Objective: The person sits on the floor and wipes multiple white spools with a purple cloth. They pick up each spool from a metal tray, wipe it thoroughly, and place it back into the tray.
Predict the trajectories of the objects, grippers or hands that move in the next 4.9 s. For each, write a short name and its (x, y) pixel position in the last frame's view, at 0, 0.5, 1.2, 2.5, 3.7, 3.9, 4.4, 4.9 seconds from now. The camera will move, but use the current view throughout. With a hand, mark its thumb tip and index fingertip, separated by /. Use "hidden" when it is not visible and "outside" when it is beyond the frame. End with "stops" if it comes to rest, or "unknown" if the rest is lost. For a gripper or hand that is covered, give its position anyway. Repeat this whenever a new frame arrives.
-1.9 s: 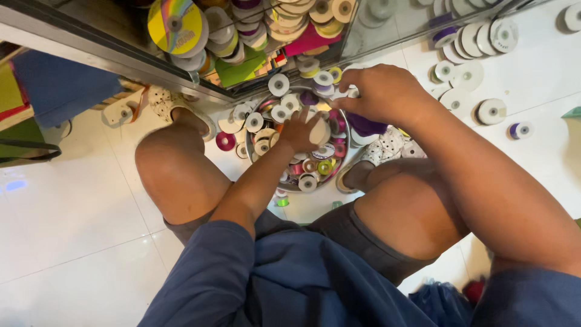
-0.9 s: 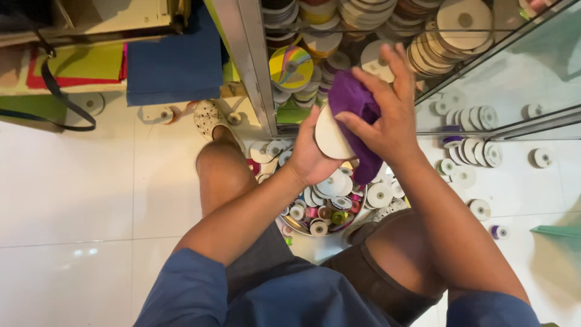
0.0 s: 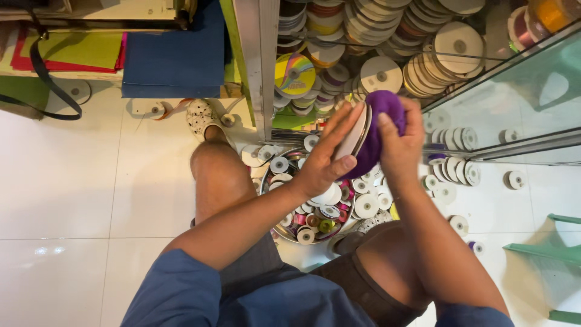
purple cloth: (379, 127) (354, 120) (325, 147) (350, 145) (326, 166) (354, 146) (334, 139) (354, 122)
large white ribbon spool: (354, 134) (335, 136) (334, 112) (336, 128) (326, 117) (312, 107) (331, 129) (343, 146)
left hand: (356, 166)/(359, 111) (319, 127)/(349, 120) (301, 103)/(336, 97) (328, 127)/(334, 120) (304, 103)/(337, 104) (283, 90)/(318, 90) (306, 107)/(343, 119) (334, 123)/(361, 133)
right hand: (379, 122)/(388, 109) (349, 125)/(357, 114) (327, 157)/(326, 143) (354, 119)/(360, 117) (327, 169)/(336, 164) (362, 147)/(370, 123) (333, 159)/(335, 142) (353, 133)/(360, 116)

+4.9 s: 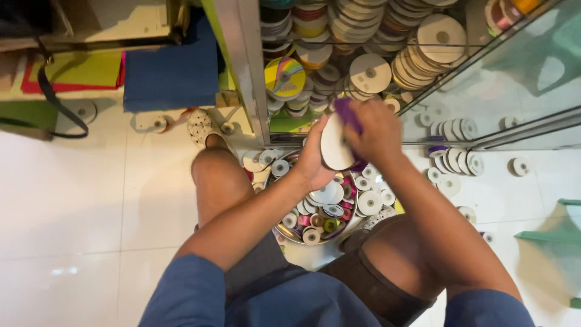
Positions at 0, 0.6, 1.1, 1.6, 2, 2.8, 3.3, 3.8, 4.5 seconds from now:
purple cloth: (348, 118) (318, 140) (326, 123) (339, 110) (347, 108) (342, 131) (320, 144) (380, 123) (374, 191)
large white ribbon spool: (338, 141) (324, 118) (323, 120) (323, 131) (326, 123) (326, 126) (315, 117) (347, 136) (387, 76)
left hand: (327, 119)/(354, 127) (289, 98)/(328, 93) (292, 104)/(328, 99) (300, 113)/(332, 114) (288, 104)/(324, 99) (294, 108)/(326, 110) (276, 102)/(312, 94) (329, 135)/(336, 129) (371, 79)/(362, 55)
right hand: (348, 128)/(353, 111) (323, 153)/(317, 140) (325, 146)/(324, 133) (330, 129)/(333, 102) (339, 128)/(346, 100) (331, 154)/(319, 132) (324, 164)/(310, 144) (378, 143)/(373, 128) (385, 204)/(366, 192)

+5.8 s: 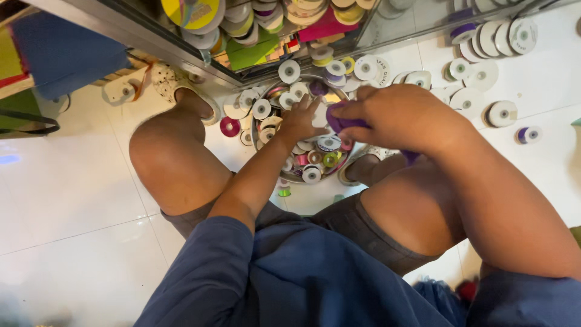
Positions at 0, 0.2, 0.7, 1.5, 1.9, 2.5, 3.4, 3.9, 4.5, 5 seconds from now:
purple cloth: (345, 118) (340, 77) (262, 47) (239, 95) (245, 98) (271, 88) (256, 117) (263, 120) (266, 125) (266, 128)
large white ribbon spool: (320, 116) (314, 93) (251, 79) (213, 75) (197, 76) (213, 75) (212, 71) (218, 78) (212, 79) (234, 68)
left hand: (330, 137)/(321, 101) (329, 101)/(328, 81) (217, 72)/(255, 55) (157, 62)/(204, 45) (148, 73)/(180, 35) (168, 77)/(198, 29) (214, 87)/(220, 55) (225, 97)/(220, 65) (214, 92)/(203, 56) (221, 75)/(244, 67)
right hand: (342, 138)/(343, 123) (338, 102)/(332, 72) (273, 74)/(262, 54) (252, 116)/(234, 101) (261, 118)/(240, 109) (270, 52)/(256, 29) (245, 103)/(254, 91) (244, 98)/(253, 90) (249, 88)/(255, 86) (251, 106)/(262, 103)

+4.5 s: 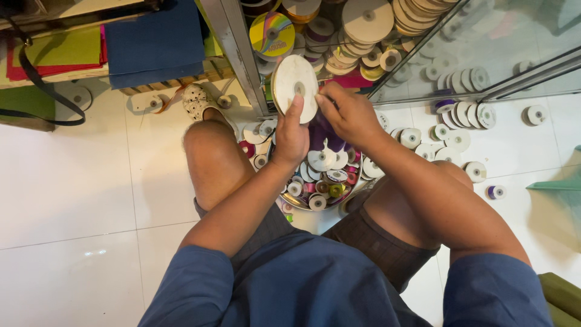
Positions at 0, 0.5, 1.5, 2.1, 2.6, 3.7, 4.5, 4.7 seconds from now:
large white ribbon spool: (296, 89) (306, 87) (308, 89) (303, 89) (305, 90) stops
left hand: (297, 99)/(291, 72) (296, 90)/(311, 89) (300, 84)/(316, 87) (297, 85)/(309, 87) (301, 90)/(307, 89) (298, 87)/(310, 93) stops
right hand: (320, 102)/(321, 102) (318, 116)/(326, 116) (320, 116)/(330, 114) (324, 113)/(324, 109) (319, 117)/(318, 115) (317, 117)/(318, 112) stops

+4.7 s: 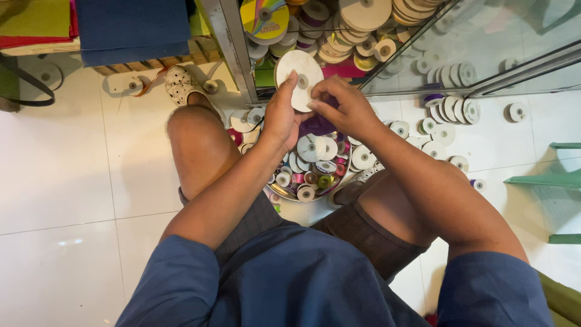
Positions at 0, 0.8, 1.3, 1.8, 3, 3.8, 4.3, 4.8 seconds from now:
right hand: (312, 107)/(314, 98) (315, 105)/(311, 101) (314, 109)/(316, 106) (316, 108)/(317, 105) (320, 105)/(318, 101) (324, 100)/(321, 91) (323, 94)/(324, 93) (348, 73)/(344, 80)

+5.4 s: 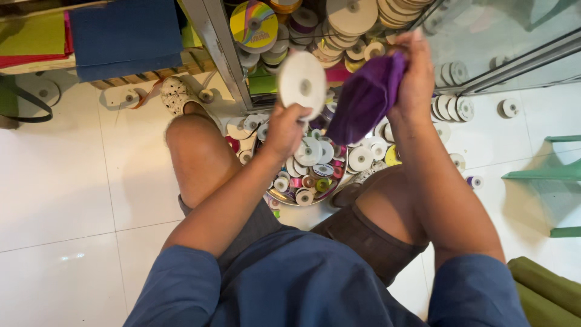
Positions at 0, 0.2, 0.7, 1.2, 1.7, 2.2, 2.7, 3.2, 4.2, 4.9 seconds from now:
purple cloth: (366, 98) (316, 92) (307, 94) (356, 64) (346, 109) (327, 112) (321, 132) (398, 101) (328, 125) (335, 121)
large white ribbon spool: (302, 85) (315, 115) (286, 103) (325, 108) (317, 98) (308, 92) (311, 87) (344, 112) (302, 82) (324, 102)
left hand: (312, 115)/(301, 84) (289, 87)/(312, 67) (258, 85)/(289, 90) (322, 108)/(322, 97) (315, 86)/(317, 95) (295, 83)/(301, 90) (312, 93)/(302, 80) (346, 121)/(339, 106) (283, 75)/(289, 73) (306, 93)/(339, 94)
right hand: (420, 38)/(399, 48) (314, 97)/(310, 80) (280, 132)/(285, 125) (352, 61)/(357, 52) (333, 117)/(336, 97) (317, 122)/(326, 93) (310, 122)/(325, 96) (406, 42)/(391, 62) (336, 107)/(329, 108) (354, 83)/(343, 71)

